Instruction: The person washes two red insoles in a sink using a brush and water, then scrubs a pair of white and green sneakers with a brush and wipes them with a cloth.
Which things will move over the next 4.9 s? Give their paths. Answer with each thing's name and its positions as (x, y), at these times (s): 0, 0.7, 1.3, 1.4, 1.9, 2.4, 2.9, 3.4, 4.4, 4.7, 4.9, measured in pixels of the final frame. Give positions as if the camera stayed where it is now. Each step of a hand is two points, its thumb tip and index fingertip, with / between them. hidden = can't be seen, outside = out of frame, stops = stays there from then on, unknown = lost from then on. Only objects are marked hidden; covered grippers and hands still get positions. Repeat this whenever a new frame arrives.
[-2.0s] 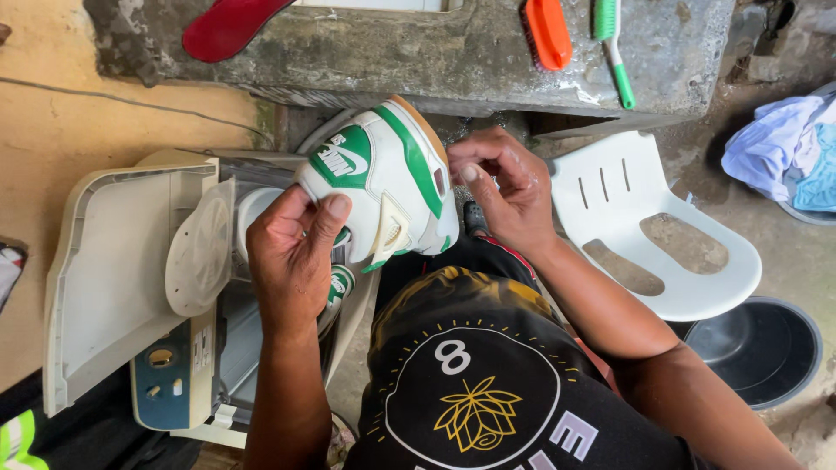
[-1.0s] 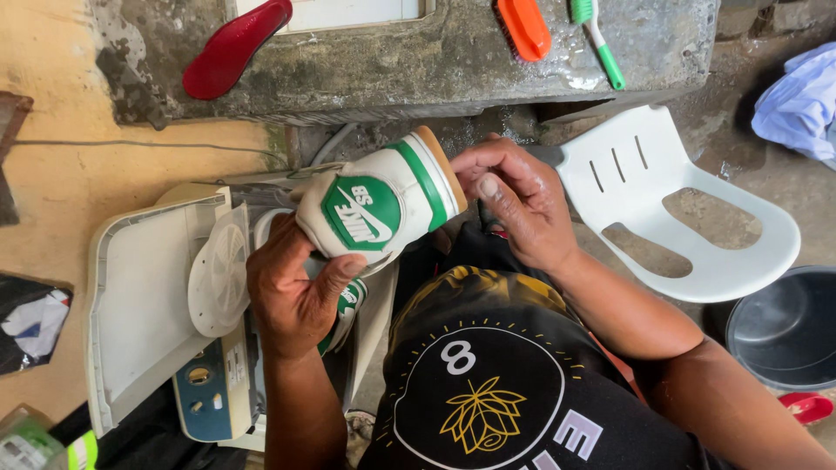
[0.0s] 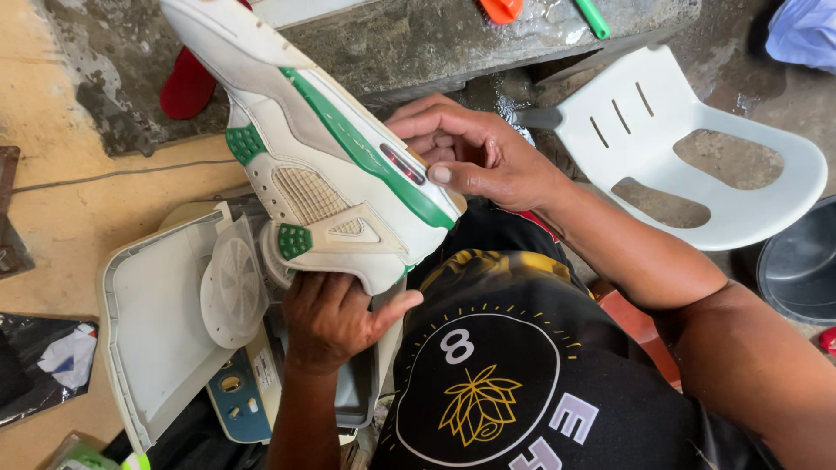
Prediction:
white and green sneaker: (320, 150) (314, 152) (317, 162) (316, 164) (342, 173) (342, 185) (365, 189) (347, 190) (330, 174) (309, 182) (292, 184)
left hand: (417, 296)/(377, 263) (370, 324)/(325, 234) (376, 278)/(356, 224) (370, 270)/(358, 219) (390, 264)/(385, 222) (379, 259)/(377, 223) (385, 264)/(385, 228) (367, 262)/(358, 221) (347, 265)/(333, 218) (327, 258)/(309, 208) (307, 255)/(285, 207)
right hand: (432, 176)/(391, 139) (439, 200)/(396, 146) (436, 207)/(398, 156) (431, 199)/(395, 154) (396, 159)/(387, 136) (385, 162)/(377, 132) (445, 19)/(417, 55) (495, 49)/(449, 103) (483, 79)/(496, 117) (497, 113)/(493, 129) (536, 51)/(526, 30)

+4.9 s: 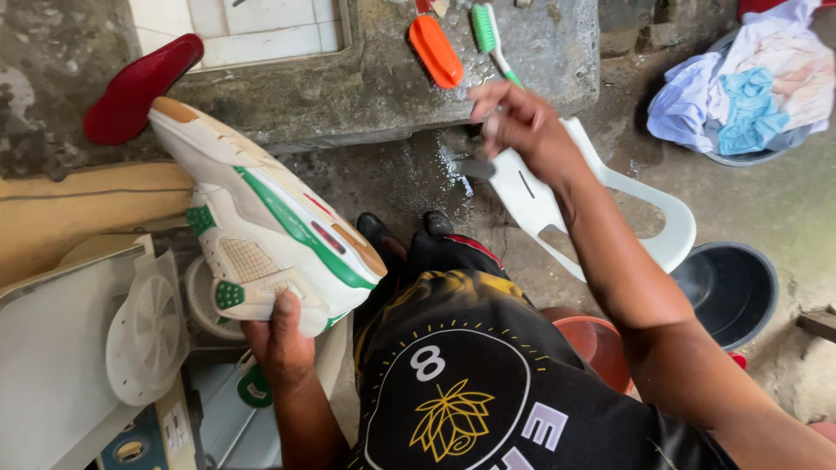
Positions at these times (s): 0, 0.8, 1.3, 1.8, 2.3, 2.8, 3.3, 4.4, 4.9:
white and green sneaker: (268, 228) (318, 120) (329, 68) (363, 60) (355, 62) (378, 71) (342, 53) (290, 65) (266, 69)
left hand: (285, 299)/(258, 251) (309, 204)/(318, 174) (342, 155)/(349, 130) (370, 154)/(371, 128) (365, 153)/(364, 125) (384, 170)/(387, 146) (370, 163)/(366, 136) (318, 148)/(311, 122) (296, 154)/(291, 128)
right hand: (491, 117)/(481, 99) outside outside (424, 45)/outside (440, 75)/(424, 43) (419, 5)/outside (399, 45)/(420, 41) (411, 98)/(370, 62) (379, 66)/(339, 22)

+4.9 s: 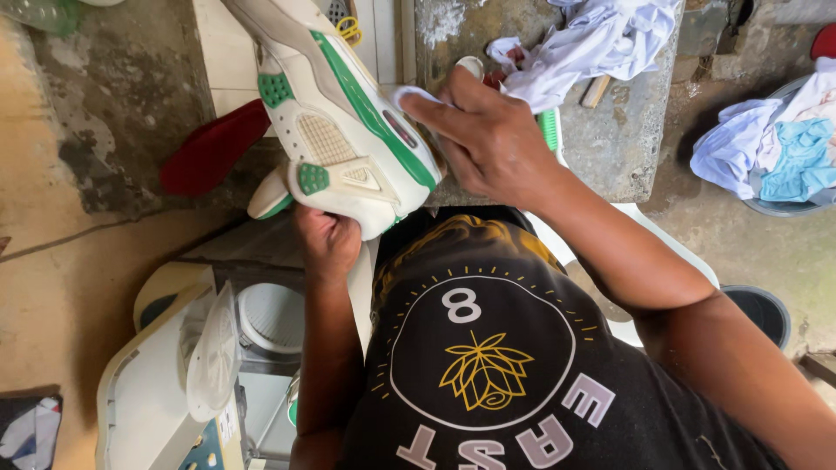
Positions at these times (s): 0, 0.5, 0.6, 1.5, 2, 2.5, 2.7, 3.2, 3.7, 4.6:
white and green sneaker: (333, 120) (334, 122) (331, 119) (337, 124) (339, 119) (338, 142) (368, 148) (349, 153) (333, 149) (366, 171)
white cloth: (594, 46) (567, 50) (570, 51) (571, 58) (566, 65) (564, 51) (568, 40) (567, 40) (567, 44) (554, 43)
left hand: (354, 192)/(351, 169) (355, 185)/(348, 164) (354, 184)/(346, 162) (353, 188)/(350, 167) (342, 173)/(330, 147) (310, 173)/(318, 141) (349, 179)/(353, 153) (384, 194)/(391, 183) (318, 194)/(310, 170) (389, 222)/(393, 207)
right hand: (435, 125)/(406, 93) (433, 153)/(400, 126) (442, 164)/(404, 133) (437, 165)/(403, 130) (467, 207)/(434, 177) (486, 147)/(456, 107) (479, 148)/(464, 107) (454, 139)/(400, 109) (466, 145)/(457, 135) (446, 155)/(451, 133)

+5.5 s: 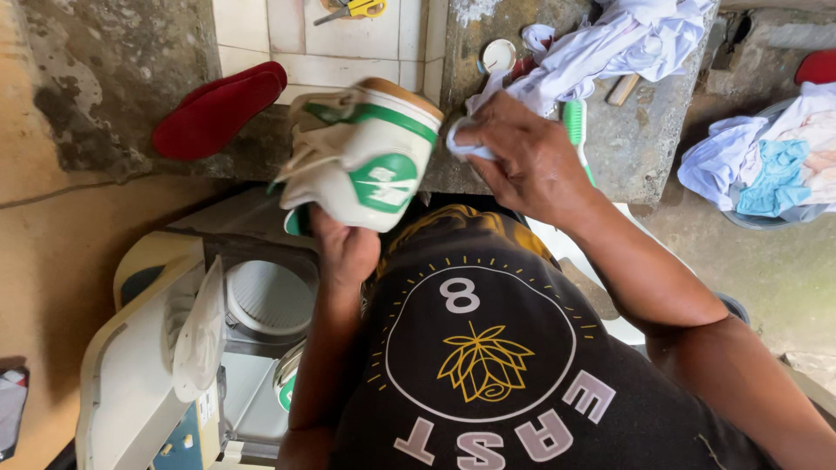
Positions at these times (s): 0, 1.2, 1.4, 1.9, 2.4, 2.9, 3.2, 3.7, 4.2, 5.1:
white and green sneaker: (363, 150) (374, 166) (382, 168) (366, 163) (364, 172) (371, 176) (383, 169) (383, 168) (382, 173) (379, 167)
white cloth: (607, 50) (617, 48) (606, 50) (597, 52) (582, 55) (591, 48) (592, 53) (593, 51) (612, 57) (598, 61)
left hand: (370, 197)/(369, 173) (319, 181)/(349, 145) (325, 182)/(357, 148) (323, 187)/(340, 155) (342, 203)/(342, 167) (322, 200)/(336, 170) (333, 193)/(346, 161) (332, 185)/(355, 152) (305, 178)/(335, 143) (311, 165)/(339, 132)
right hand: (469, 157)/(469, 139) (451, 143)/(441, 104) (443, 139)/(432, 112) (422, 128)/(422, 108) (409, 123)/(412, 101) (471, 72)/(474, 56) (428, 125)/(430, 108) (443, 139)/(449, 122) (458, 121)/(455, 109) (410, 140)/(392, 125)

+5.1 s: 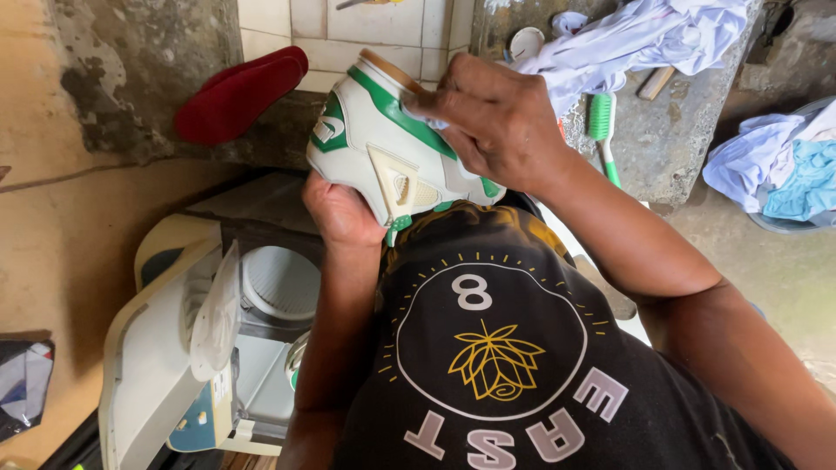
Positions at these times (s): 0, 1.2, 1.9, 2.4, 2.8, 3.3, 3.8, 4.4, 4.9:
white and green sneaker: (395, 150) (364, 139) (398, 122) (394, 125) (410, 134) (352, 147) (378, 248) (324, 357) (287, 428)
white and green sneaker: (295, 363) (295, 363) (295, 363) (295, 363) (295, 363) (295, 363) (295, 363) (295, 363) (327, 411)
white cloth: (637, 42) (649, 48) (651, 34) (697, 24) (657, 29) (594, 67) (530, 120) hidden hidden
left hand: (326, 145)/(356, 113) (284, 154)/(296, 123) (337, 171)/(353, 146) (397, 186)/(397, 168) (419, 183)/(419, 163) (361, 198)/(363, 183) (350, 286)/(351, 266) (298, 411)/(309, 383) outside/(283, 455)
right hand: (431, 121)/(415, 103) (513, 106)/(506, 85) (531, 74)/(518, 66) (537, 76)/(521, 54) (428, 76)/(391, 56) (642, 78)/(633, 34) (445, 197)/(428, 175) (424, 337)/(410, 318) (375, 407)/(348, 407)

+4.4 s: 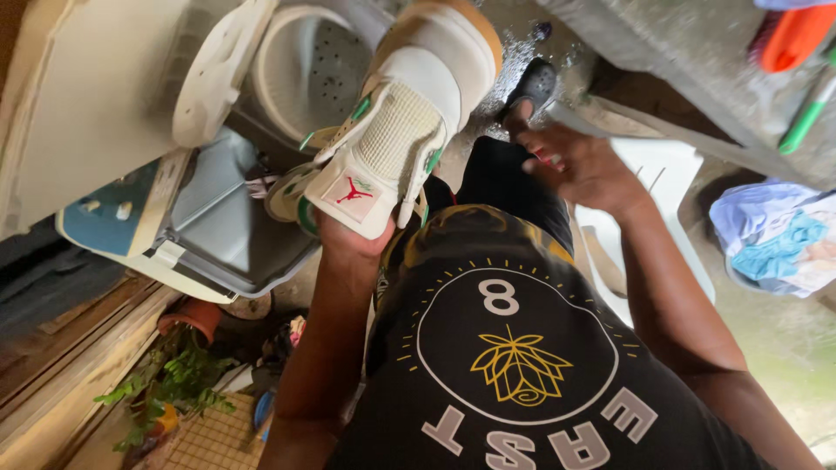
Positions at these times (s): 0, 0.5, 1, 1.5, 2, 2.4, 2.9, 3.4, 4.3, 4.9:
white and green sneaker: (408, 111) (276, 190) (228, 220) (315, 163) (321, 147) (314, 147) (324, 132) (299, 130) (383, 217) (393, 222)
white and green sneaker: (294, 196) (343, 198) (322, 203) (364, 150) (359, 126) (357, 122) (382, 138) (381, 110) (396, 126) (404, 126)
left hand: (327, 162)/(364, 134) (227, 253)/(251, 220) (207, 279)/(221, 239) (305, 202)/(309, 183) (331, 179)/(341, 168) (368, 169)/(351, 176) (355, 187)/(353, 176) (320, 157)/(329, 151) (361, 153)/(384, 135) (372, 165)/(386, 137)
right hand: (530, 169)/(522, 138) (392, 231)/(359, 214) (394, 219)/(387, 208) (398, 215)/(399, 185) (378, 230)/(369, 178) (388, 230)/(368, 194) (482, 207)/(475, 185) (531, 202)/(527, 178) (530, 212)/(528, 192) (529, 213)/(526, 194)

